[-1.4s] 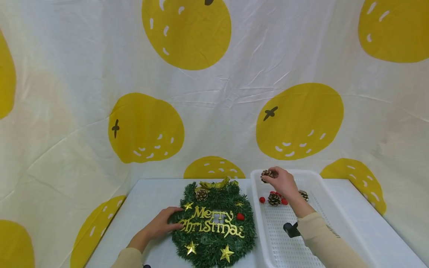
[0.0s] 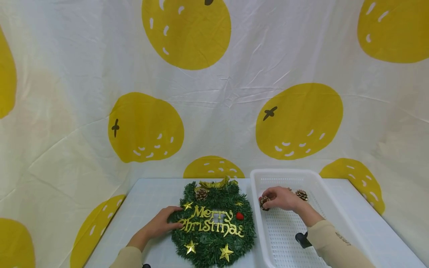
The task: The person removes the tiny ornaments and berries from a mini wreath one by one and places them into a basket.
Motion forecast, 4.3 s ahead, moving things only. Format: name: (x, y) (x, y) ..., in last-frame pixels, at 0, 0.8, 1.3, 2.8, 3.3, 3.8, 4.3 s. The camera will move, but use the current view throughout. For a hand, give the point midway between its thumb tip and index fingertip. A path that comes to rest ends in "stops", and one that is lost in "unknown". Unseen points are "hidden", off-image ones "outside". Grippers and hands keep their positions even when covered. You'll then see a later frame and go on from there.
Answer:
right hand: (263, 205) (263, 210) (264, 205) (252, 192) (247, 194) (231, 198) (220, 199)

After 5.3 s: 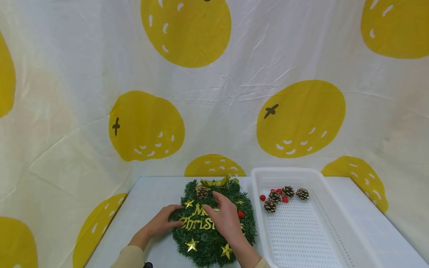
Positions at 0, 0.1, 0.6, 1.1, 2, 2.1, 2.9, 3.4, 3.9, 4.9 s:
small white-tipped pine cone: (202, 193) (202, 193) (202, 193) (202, 193) (202, 191) (202, 191) (202, 190) (202, 190) (201, 189) (207, 177)
right hand: (206, 200) (205, 200) (200, 199) (201, 195) (201, 192) (201, 192) (200, 192) (198, 194) (199, 192) (204, 176)

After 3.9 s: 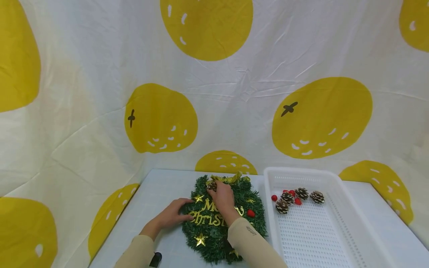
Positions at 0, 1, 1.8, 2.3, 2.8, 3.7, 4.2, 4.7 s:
small white-tipped pine cone: (212, 185) (218, 174) (236, 163) (248, 162) (265, 165) (297, 182) (302, 188) (303, 200)
right hand: (210, 188) (215, 173) (232, 162) (243, 159) (262, 162) (297, 182) (301, 188) (304, 201)

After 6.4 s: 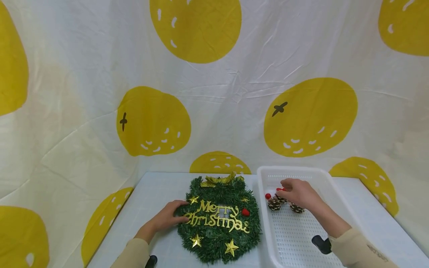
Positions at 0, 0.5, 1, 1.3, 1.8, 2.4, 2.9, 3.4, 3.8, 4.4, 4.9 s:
right hand: (280, 191) (269, 189) (249, 190) (241, 190) (230, 192) (236, 203) (241, 205) (243, 208) (243, 209) (242, 210) (238, 208)

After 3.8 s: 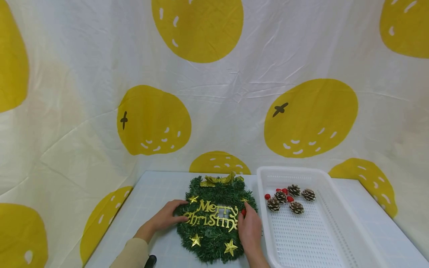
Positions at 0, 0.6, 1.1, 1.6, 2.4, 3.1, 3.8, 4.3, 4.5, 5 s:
small red berry: (243, 212) (243, 212) (241, 209) (236, 205) (240, 188) (262, 177) (280, 178) (289, 182) (295, 183) (300, 188)
right hand: (242, 209) (241, 210) (238, 208) (232, 203) (237, 189) (260, 177) (279, 178) (290, 184) (295, 184) (302, 191)

